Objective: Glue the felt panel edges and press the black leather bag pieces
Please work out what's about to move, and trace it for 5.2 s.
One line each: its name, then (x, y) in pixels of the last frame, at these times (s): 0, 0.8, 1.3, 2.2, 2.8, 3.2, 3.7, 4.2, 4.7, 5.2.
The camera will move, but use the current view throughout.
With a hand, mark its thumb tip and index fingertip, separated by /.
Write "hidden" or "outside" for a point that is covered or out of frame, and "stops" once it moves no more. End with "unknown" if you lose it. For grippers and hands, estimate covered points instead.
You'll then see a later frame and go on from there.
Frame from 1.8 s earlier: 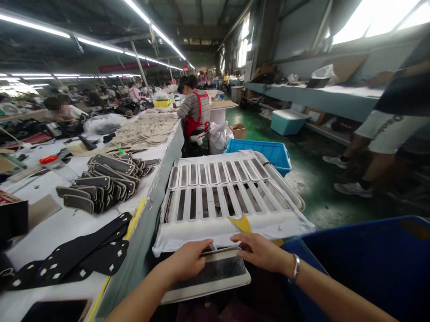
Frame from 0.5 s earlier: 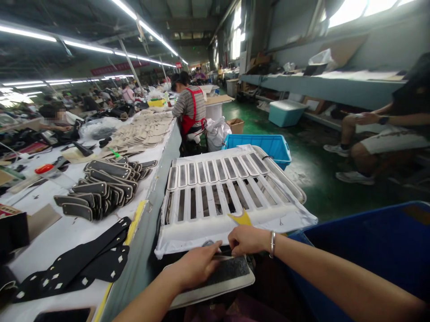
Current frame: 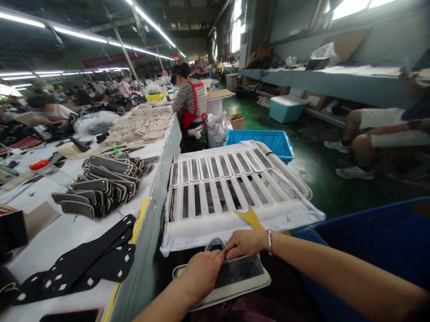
black bag with cream-edged grey felt panel: (225, 276) (219, 276) (216, 275) (213, 285) (213, 284) (211, 286) (216, 281) (217, 277) (217, 277) (214, 278)
right hand: (230, 259)/(226, 260) (207, 263)/(206, 268) (181, 269)/(185, 271) (272, 291)/(268, 290) (268, 281)/(265, 284) (274, 307)/(256, 288) (265, 318)/(244, 292) (250, 319)/(232, 291) (224, 318)/(211, 292) outside/(188, 297)

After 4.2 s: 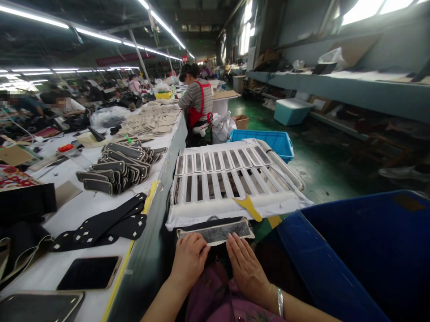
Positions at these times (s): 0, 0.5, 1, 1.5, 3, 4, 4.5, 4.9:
black bag with cream-edged grey felt panel: (215, 233) (215, 233) (213, 234) (213, 231) (214, 233) (221, 231) (228, 224) (228, 231)
yellow plastic scraper: (249, 207) (249, 207) (249, 207) (249, 207) hidden (260, 229) stops
left hand: (207, 246)/(207, 250) (201, 245)/(200, 249) (180, 249)/(182, 252) (179, 247)/(177, 235) (251, 248)/(257, 227) (241, 198)/(239, 211) (239, 199)/(251, 220) (240, 206)/(244, 223)
right hand: (239, 263)/(226, 243) (219, 262)/(210, 245) (201, 264)/(192, 246) (192, 264)/(185, 246) unknown

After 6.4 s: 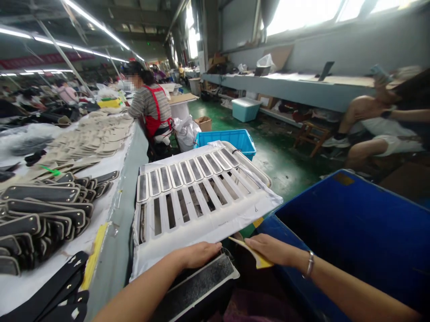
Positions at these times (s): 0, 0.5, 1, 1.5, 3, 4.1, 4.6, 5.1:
black bag with cream-edged grey felt panel: (196, 288) (198, 297) (185, 297) (181, 296) (178, 299) (179, 300) (184, 301) (186, 295)
yellow plastic scraper: (257, 255) (282, 309) (257, 284) (253, 284) (249, 231) (229, 233) (231, 225) (203, 263)
left hand: (224, 246)/(227, 259) (235, 286)/(223, 249) (222, 294)/(221, 244) (221, 302)/(220, 245) (231, 289)/(222, 248) (230, 285)/(222, 248) (234, 294)/(219, 250) outside/(114, 306)
right hand: (244, 243)/(254, 259) (267, 295)/(262, 293) (247, 281)/(250, 280) (239, 277)/(242, 278) (235, 227)/(235, 224) (219, 230)/(218, 224) (221, 221)/(220, 219) (191, 265)/(192, 261)

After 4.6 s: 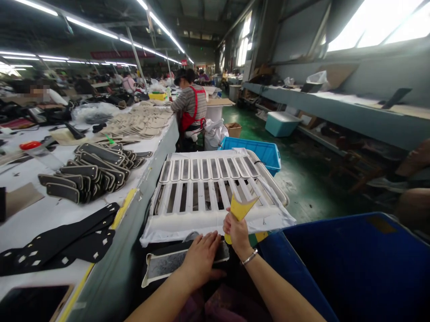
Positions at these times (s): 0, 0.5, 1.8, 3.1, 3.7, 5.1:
black bag with cream-edged grey felt panel: (181, 260) (185, 255) (185, 253) (179, 256) (179, 257) (186, 251)
yellow plastic scraper: (236, 216) (205, 234) (152, 240) (192, 247) (178, 287) (143, 302)
left hand: (223, 273)/(220, 235) (129, 257)/(134, 242) (134, 261)/(149, 256) (144, 251)/(157, 246) (137, 254)/(153, 248) (132, 248)/(153, 245)
right hand: (228, 210)/(227, 209) (196, 232)/(197, 231) (136, 254)/(147, 244) (181, 232)/(191, 238) (169, 277)/(172, 261) (135, 300)/outside

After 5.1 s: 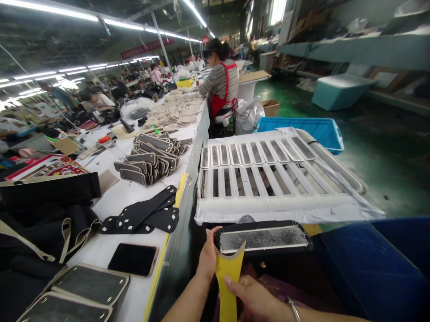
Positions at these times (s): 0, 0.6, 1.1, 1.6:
black bag with cream-edged grey felt panel: (262, 239) (270, 238) (270, 242) (261, 247)
yellow plastic scraper: (228, 279) (237, 278) (259, 283) (307, 292)
left hand: (208, 229)/(221, 228) (230, 230)/(227, 227) (213, 224)/(221, 226) (226, 267)/(215, 236)
right hand: (224, 277)/(221, 297) (229, 276)/(227, 287) (250, 273)/(253, 293) (297, 281)/(285, 280)

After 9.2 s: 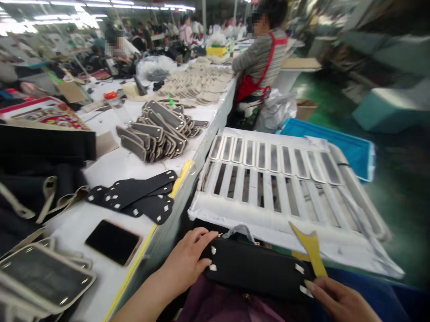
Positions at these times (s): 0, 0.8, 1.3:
black bag with cream-edged grey felt panel: (245, 293) (248, 243) (254, 251)
black leather piece with white squares: (259, 270) (258, 266) (264, 279)
left hand: (202, 258)/(216, 237) (296, 298)/(305, 290) (300, 301)/(310, 267)
right hand: (304, 283)/(316, 301) (323, 285)/(333, 310) (327, 299)/(334, 313)

